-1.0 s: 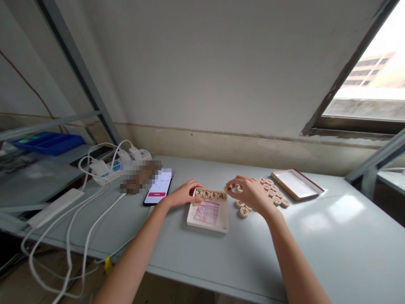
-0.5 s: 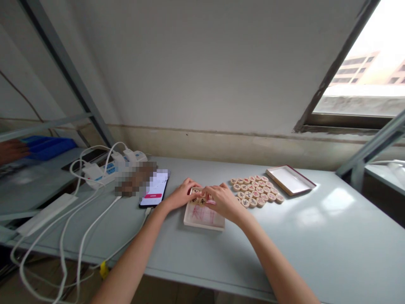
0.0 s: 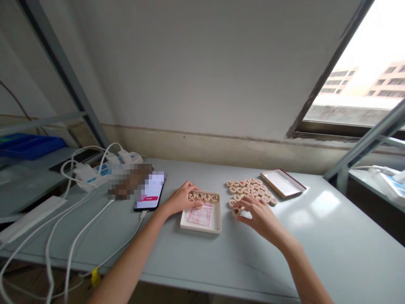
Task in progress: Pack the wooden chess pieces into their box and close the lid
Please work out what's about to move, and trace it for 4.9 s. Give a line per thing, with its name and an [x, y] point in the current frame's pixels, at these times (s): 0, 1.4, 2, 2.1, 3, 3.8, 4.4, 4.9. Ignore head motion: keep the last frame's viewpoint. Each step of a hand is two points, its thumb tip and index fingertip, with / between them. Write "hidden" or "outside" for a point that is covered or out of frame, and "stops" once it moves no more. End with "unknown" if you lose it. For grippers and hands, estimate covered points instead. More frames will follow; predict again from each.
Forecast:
black-lettered wooden chess piece: [236, 211] [206, 204] stops
black-lettered wooden chess piece: hidden [238, 209] [218, 208] [214, 208] stops
black-lettered wooden chess piece: hidden hidden hidden hidden [243, 208] [191, 210] hidden hidden
black-lettered wooden chess piece: hidden hidden hidden hidden [235, 201] [235, 201] [222, 206] [199, 210]
left hand: [201, 204]/[200, 192] [201, 199]/[200, 193] [199, 199]/[200, 192] [199, 199]/[200, 192] [197, 208]/[199, 192] [194, 201]/[198, 190] [193, 212]/[200, 190] [197, 207]/[200, 189]
right hand: [239, 213]/[234, 208] [234, 206]/[230, 201] [219, 212]/[218, 207] [216, 212]/[215, 207] [241, 208]/[237, 202] [200, 210]/[196, 209] [222, 210]/[222, 204] [207, 209]/[204, 203]

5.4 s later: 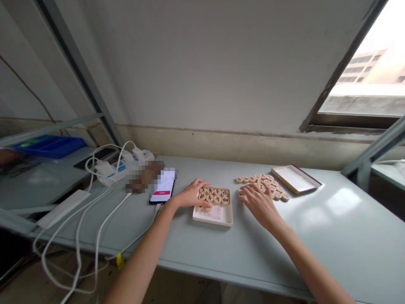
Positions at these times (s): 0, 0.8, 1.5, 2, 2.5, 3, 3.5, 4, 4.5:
shallow white chess box: [213, 206] [213, 206] [211, 206] [217, 190] stops
black-lettered wooden chess piece: [241, 193] [217, 207] [221, 190] stops
black-lettered wooden chess piece: hidden hidden [260, 200] [241, 196] [231, 190] stops
black-lettered wooden chess piece: hidden hidden hidden hidden hidden [241, 180] [218, 190] [209, 194] [207, 195]
left hand: [210, 208]/[211, 186] [210, 205]/[211, 185] [205, 185]/[205, 187] [208, 175]/[209, 176] [206, 174]/[208, 175] [206, 174]/[209, 174] [211, 178]/[210, 172] [212, 188]/[210, 171] [211, 194]/[211, 172]
right hand: [244, 195]/[240, 195] [218, 211]/[213, 207] [266, 208]/[260, 200] [243, 197]/[243, 194] [229, 189]/[232, 192] [243, 181]/[241, 175] [220, 191]/[216, 186] [214, 195]/[212, 197] [249, 181]/[247, 180]

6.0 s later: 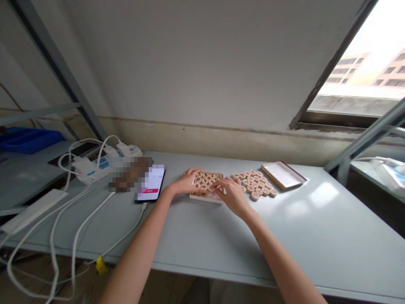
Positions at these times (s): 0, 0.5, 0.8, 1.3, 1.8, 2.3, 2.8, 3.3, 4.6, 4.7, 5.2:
shallow white chess box: [207, 187] [207, 187] [207, 187] [207, 188] [208, 188] [208, 188] [209, 187] [209, 188] [211, 194] stops
black-lettered wooden chess piece: [211, 188] hidden hidden hidden [208, 198] stops
black-lettered wooden chess piece: hidden [227, 185] [217, 193] [210, 195] [216, 198] stops
black-lettered wooden chess piece: hidden hidden hidden hidden [234, 183] [224, 192] [226, 202] stops
red-lettered wooden chess piece: hidden hidden hidden hidden hidden hidden hidden [241, 180] [201, 178] stops
red-lettered wooden chess piece: hidden hidden hidden hidden hidden hidden hidden hidden hidden [242, 179] [228, 175]
left hand: [206, 192]/[202, 169] [204, 194]/[202, 169] [204, 193]/[203, 169] [203, 189]/[203, 170] [198, 176]/[202, 171] [198, 176]/[202, 171] [198, 176]/[202, 171] [197, 177]/[202, 172] [205, 179]/[205, 176] stops
right hand: [215, 186]/[214, 188] [228, 188]/[227, 184] [215, 195]/[212, 192] [217, 191]/[218, 194] [235, 182]/[229, 180] [220, 197]/[219, 194] [233, 182]/[230, 179] [243, 180]/[240, 177] [237, 175]/[233, 169] [242, 176]/[240, 171] [228, 176]/[226, 175]

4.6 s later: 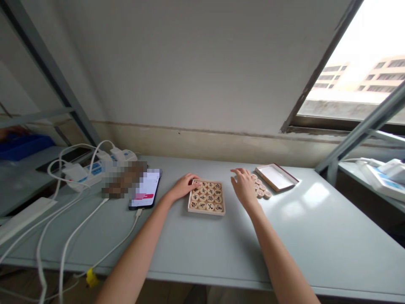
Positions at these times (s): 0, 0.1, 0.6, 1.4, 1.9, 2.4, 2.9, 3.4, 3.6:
red-lettered wooden chess piece: hidden [237, 182] [223, 179] hidden hidden hidden hidden hidden hidden
red-lettered wooden chess piece: hidden hidden hidden hidden [236, 180] [226, 184] [226, 178] [219, 183] hidden
right hand: [232, 178]/[228, 172] [237, 179]/[235, 174] [223, 180]/[221, 178] [238, 181]/[238, 178] [236, 180]/[233, 179] [226, 183]/[221, 182] [224, 182]/[222, 179] [221, 182]/[218, 177] [239, 187]/[237, 184]

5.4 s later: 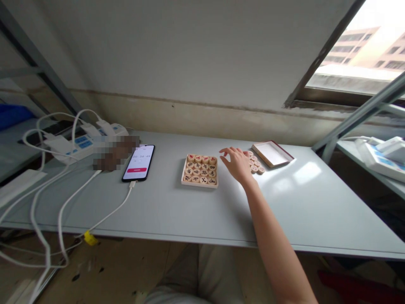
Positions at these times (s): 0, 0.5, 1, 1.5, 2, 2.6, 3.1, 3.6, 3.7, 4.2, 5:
red-lettered wooden chess piece: hidden hidden [232, 160] [222, 156] [201, 159] [189, 162] [189, 163] [189, 163] [189, 163] hidden hidden
red-lettered wooden chess piece: hidden hidden hidden hidden hidden [213, 158] [200, 162] [198, 163] stops
red-lettered wooden chess piece: hidden hidden hidden hidden hidden hidden hidden hidden hidden [233, 166] [205, 164]
right hand: [223, 156]/[221, 153] [236, 159]/[235, 156] [234, 159]/[232, 155] [222, 157]/[220, 155] [206, 160]/[202, 157] [214, 157]/[211, 154] [201, 166]/[197, 162] [201, 164]/[199, 162] [209, 162]/[207, 159] [230, 165]/[229, 163] [231, 170]/[229, 165]

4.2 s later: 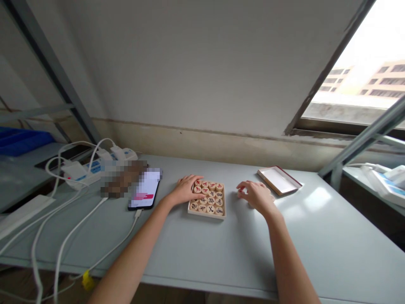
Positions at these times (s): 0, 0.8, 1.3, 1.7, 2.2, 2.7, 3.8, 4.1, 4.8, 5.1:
red-lettered wooden chess piece: [241, 193] [212, 192] [212, 192] [212, 192] [212, 192] [212, 192] [212, 192] [212, 192] hidden hidden
red-lettered wooden chess piece: hidden hidden [249, 203] [222, 193] [221, 192] [220, 193] [220, 193] [220, 193] hidden hidden
red-lettered wooden chess piece: hidden hidden hidden [258, 200] [258, 200] [258, 202] [195, 198] stops
red-lettered wooden chess piece: hidden hidden hidden hidden hidden hidden [254, 194] [251, 199] [215, 200] [205, 200]
left hand: [205, 197]/[204, 178] [201, 194]/[202, 177] [195, 183]/[199, 177] [193, 187]/[187, 191] [193, 192]/[187, 197] [193, 191]/[187, 198] [199, 198]/[187, 199] stops
right hand: [238, 192]/[237, 190] [240, 199]/[237, 193] [247, 201]/[244, 202] [222, 195]/[218, 192] [222, 193]/[220, 189] [259, 202]/[258, 202] [258, 198]/[255, 192] [255, 198]/[254, 199] [216, 201]/[216, 196] [210, 200]/[208, 196]

